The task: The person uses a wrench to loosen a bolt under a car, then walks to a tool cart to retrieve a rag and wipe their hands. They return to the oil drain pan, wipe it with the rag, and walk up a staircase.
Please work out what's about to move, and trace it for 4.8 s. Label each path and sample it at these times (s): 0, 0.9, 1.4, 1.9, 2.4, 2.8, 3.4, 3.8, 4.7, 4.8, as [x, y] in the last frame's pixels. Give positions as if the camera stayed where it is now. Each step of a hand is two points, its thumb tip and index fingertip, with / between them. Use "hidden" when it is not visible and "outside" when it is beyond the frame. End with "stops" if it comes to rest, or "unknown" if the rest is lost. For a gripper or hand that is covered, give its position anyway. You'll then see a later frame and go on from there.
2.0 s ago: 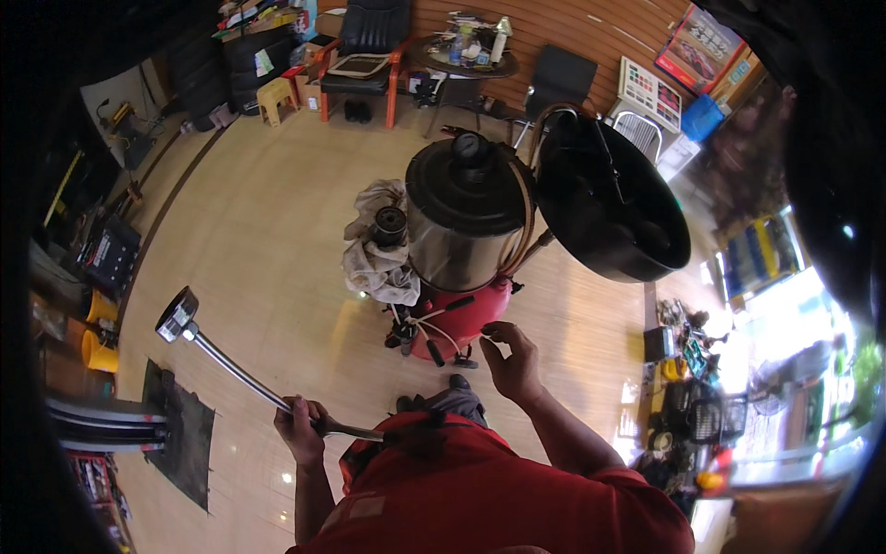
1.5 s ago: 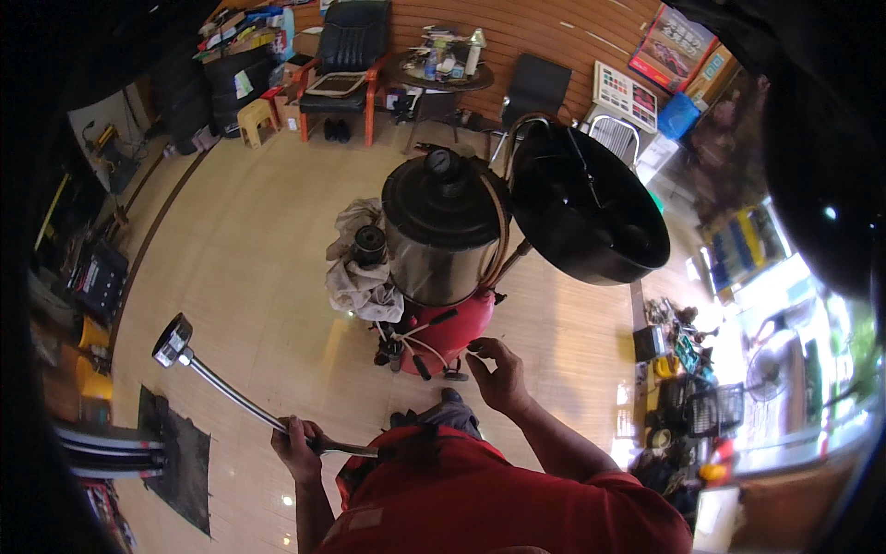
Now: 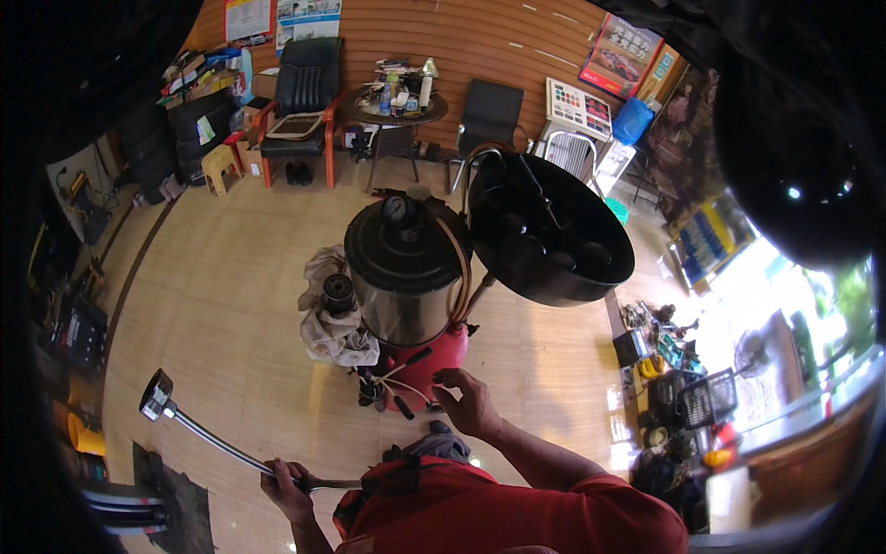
chrome wrench with oil filter cup: [238, 453] [248, 463] [240, 461] [235, 476] [237, 476] [233, 476] [230, 476] [231, 472] stops
left hand: [278, 459]/[283, 471] [283, 465]/[291, 472] [280, 467]/[288, 473] [275, 479]/[284, 489] [277, 480]/[285, 486] [274, 477]/[281, 488] [272, 478]/[279, 487] [270, 475]/[278, 487] [276, 473]/[284, 483] [278, 471]/[285, 481]
right hand: [437, 390]/[439, 377] [432, 381]/[431, 368] [356, 333]/[362, 299] [338, 319]/[354, 280] [323, 324]/[336, 286] [314, 296]/[333, 275] [315, 294]/[334, 295] [312, 308]/[333, 288] [587, 180]/[590, 180] [589, 194]/[589, 197]

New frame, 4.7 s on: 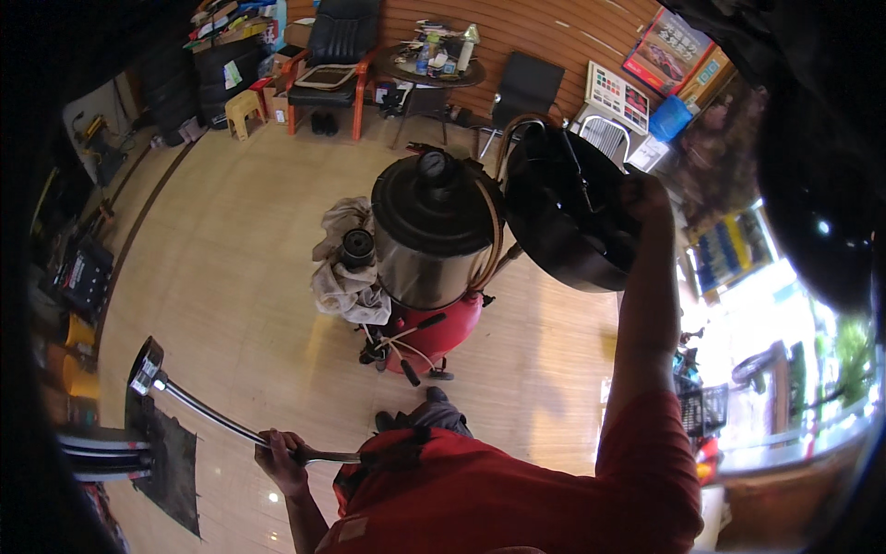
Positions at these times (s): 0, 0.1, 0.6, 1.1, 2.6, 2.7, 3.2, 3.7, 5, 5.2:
chrome wrench with oil filter cup: [233, 425] [232, 423] [236, 430] [229, 438] [233, 437] [232, 435] [230, 424] [226, 406] [333, 326] [354, 323]
left hand: [274, 431]/[280, 442] [276, 428]/[281, 440] [275, 436]/[283, 446] [273, 444]/[282, 451] [276, 441]/[281, 452] [275, 440]/[281, 450] [274, 436]/[278, 451] [267, 418]/[273, 430] [382, 356]/[381, 364] [404, 351]/[404, 361]
right hand: [631, 172]/[634, 173] [631, 186]/[630, 189] [557, 232]/[556, 214] [335, 255]/[372, 229] [334, 273]/[359, 234] [338, 282]/[360, 242] [370, 287]/[386, 257] [430, 346]/[436, 336] [574, 329]/[573, 307] [605, 330]/[606, 307]

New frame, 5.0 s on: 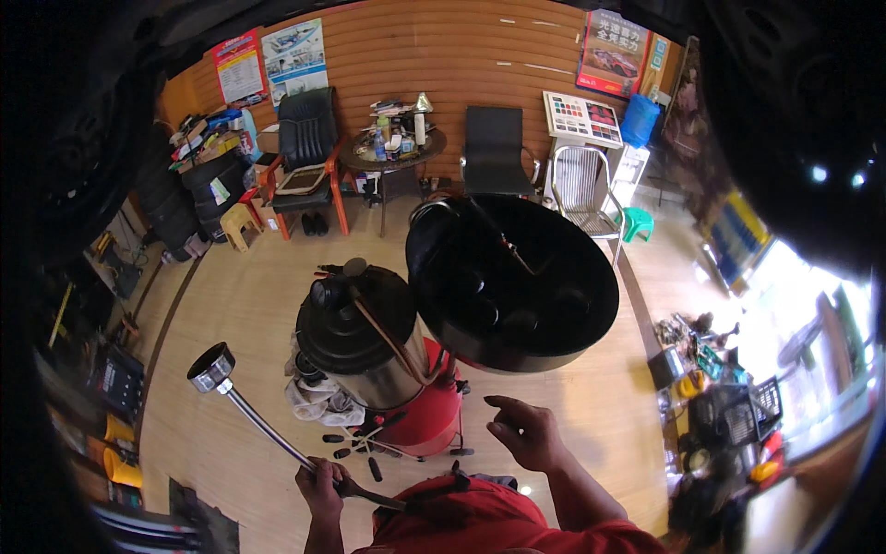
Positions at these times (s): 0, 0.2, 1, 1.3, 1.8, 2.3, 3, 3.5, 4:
chrome wrench with oil filter cup: [280, 439] [295, 436] [282, 425] [292, 422] [302, 428] [285, 450] [284, 461] [276, 466] [282, 461]
left hand: [326, 461]/[326, 468] [344, 457]/[345, 464] [328, 447]/[330, 457] [339, 447]/[339, 456] [353, 454]/[353, 463] [337, 471]/[340, 480] [331, 476]/[334, 483] stops
right hand: [493, 427]/[491, 402] [536, 420]/[534, 394] [589, 364]/[588, 344] [597, 368]/[598, 345] [619, 367]/[617, 348] [618, 341]/[618, 318] [606, 5]/[620, 1] outside outside

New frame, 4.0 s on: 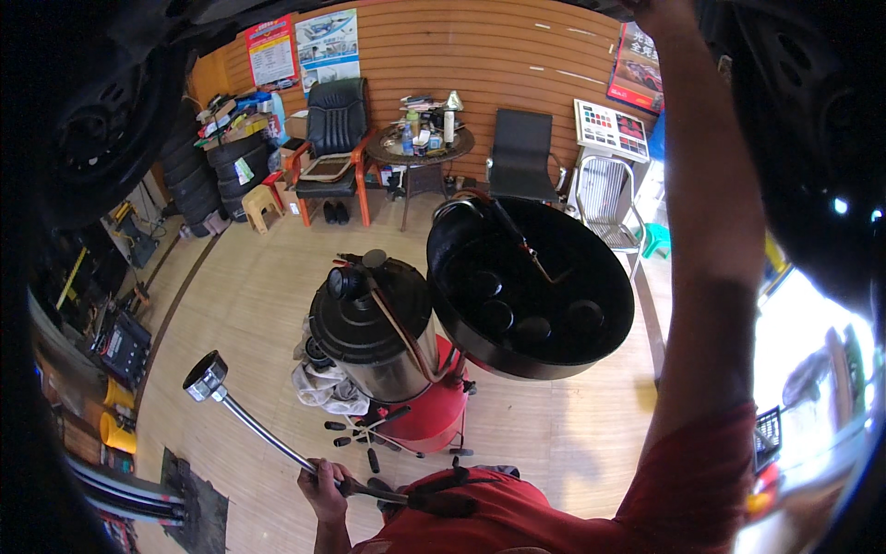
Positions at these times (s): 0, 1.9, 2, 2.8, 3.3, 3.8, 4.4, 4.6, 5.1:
chrome wrench with oil filter cup: [280, 445] [274, 446] [274, 446] [277, 445] [278, 445] [271, 447] [269, 447] [269, 452] [270, 468]
left hand: [323, 462]/[327, 468] [317, 460]/[322, 470] [317, 460]/[321, 470] [321, 459]/[326, 468] [321, 458]/[328, 466] [315, 459]/[322, 468] [309, 457]/[316, 468] [310, 462]/[318, 471] [310, 474]/[316, 484]
right hand: outside outside outside outside outside outside [601, 273]/[603, 273] [597, 284]/[601, 268] [604, 246]/[624, 223]

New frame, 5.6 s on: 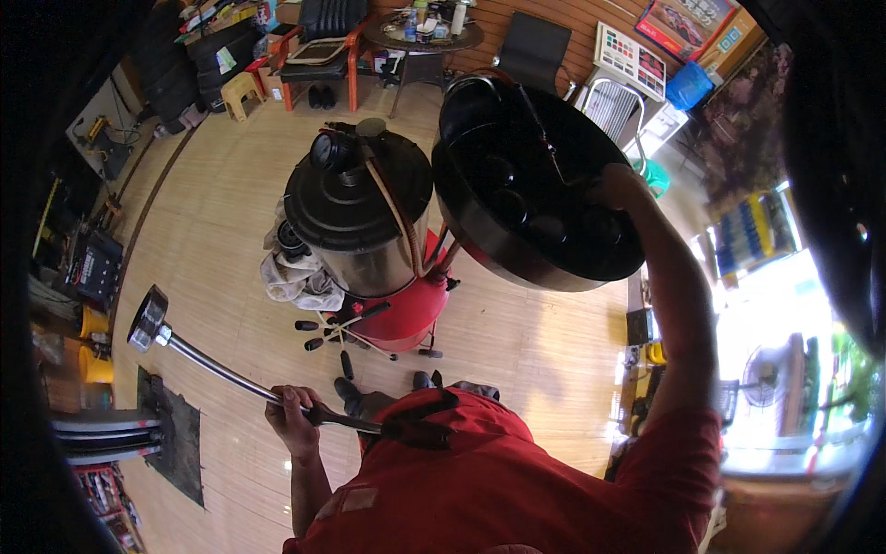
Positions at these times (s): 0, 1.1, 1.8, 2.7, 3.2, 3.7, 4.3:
chrome wrench with oil filter cup: [241, 381] [237, 372] [186, 396] [177, 388] [177, 395] [178, 403] [174, 403]
left hand: [286, 388]/[295, 397] [283, 383]/[292, 390] [225, 405]/[233, 414] [218, 401]/[226, 408] [219, 407]/[228, 415] stops
right hand: [589, 196]/[607, 188] [635, 172]/[644, 159] [328, 305]/[329, 284] [332, 288]/[329, 278] [326, 291]/[327, 277] [330, 285]/[327, 278] [325, 285]/[334, 282]

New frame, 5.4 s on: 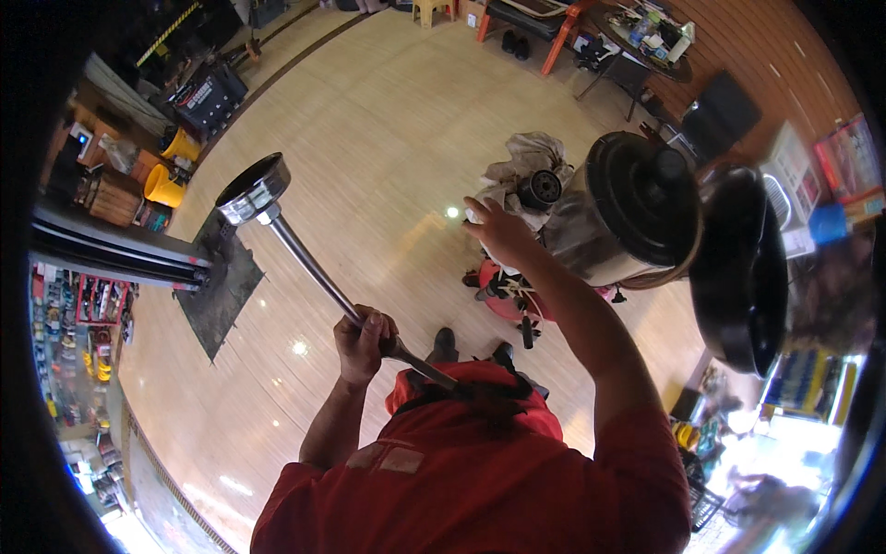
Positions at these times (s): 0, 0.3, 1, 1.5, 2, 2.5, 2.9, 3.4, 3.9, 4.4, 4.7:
chrome wrench with oil filter cup: [327, 284] [331, 285] [336, 285] [331, 269] [342, 215] [505, 247] [573, 280] [537, 343] [424, 327] [465, 340] [470, 343]
black oil filter: [541, 190] [541, 190] [541, 190] [520, 194] [722, 368] [828, 331] hidden hidden hidden hidden hidden
left hand: [374, 312]/[380, 324] [381, 317]/[387, 329] [383, 311]/[381, 327] [379, 303]/[377, 317] [387, 249]/[382, 269] [525, 262]/[518, 285] [585, 297]/[575, 318] [555, 340]/[548, 355] [439, 349]/[460, 344] [485, 352]/[496, 365] [499, 352]/[502, 370]
right hand: [482, 233]/[474, 226] [490, 225]/[494, 220] [510, 194]/[512, 181] [494, 182]/[498, 168] [746, 396]/[743, 331] [834, 362]/[836, 339] unknown

